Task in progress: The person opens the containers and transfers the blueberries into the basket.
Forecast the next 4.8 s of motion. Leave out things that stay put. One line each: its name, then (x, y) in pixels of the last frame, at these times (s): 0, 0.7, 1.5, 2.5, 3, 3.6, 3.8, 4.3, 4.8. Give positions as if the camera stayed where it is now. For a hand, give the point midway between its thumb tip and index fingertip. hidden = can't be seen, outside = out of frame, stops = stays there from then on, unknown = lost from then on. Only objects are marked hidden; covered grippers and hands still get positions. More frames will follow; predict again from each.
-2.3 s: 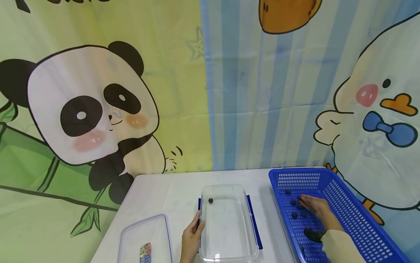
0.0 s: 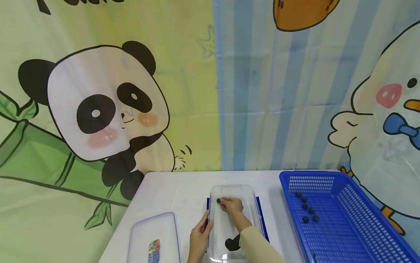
dark blueberry: (219, 200) (216, 202) (217, 202) (264, 180) (299, 185) hidden hidden hidden hidden
right hand: (220, 200) (215, 202) (216, 202) (265, 179) (299, 184) (302, 199) (301, 203) stops

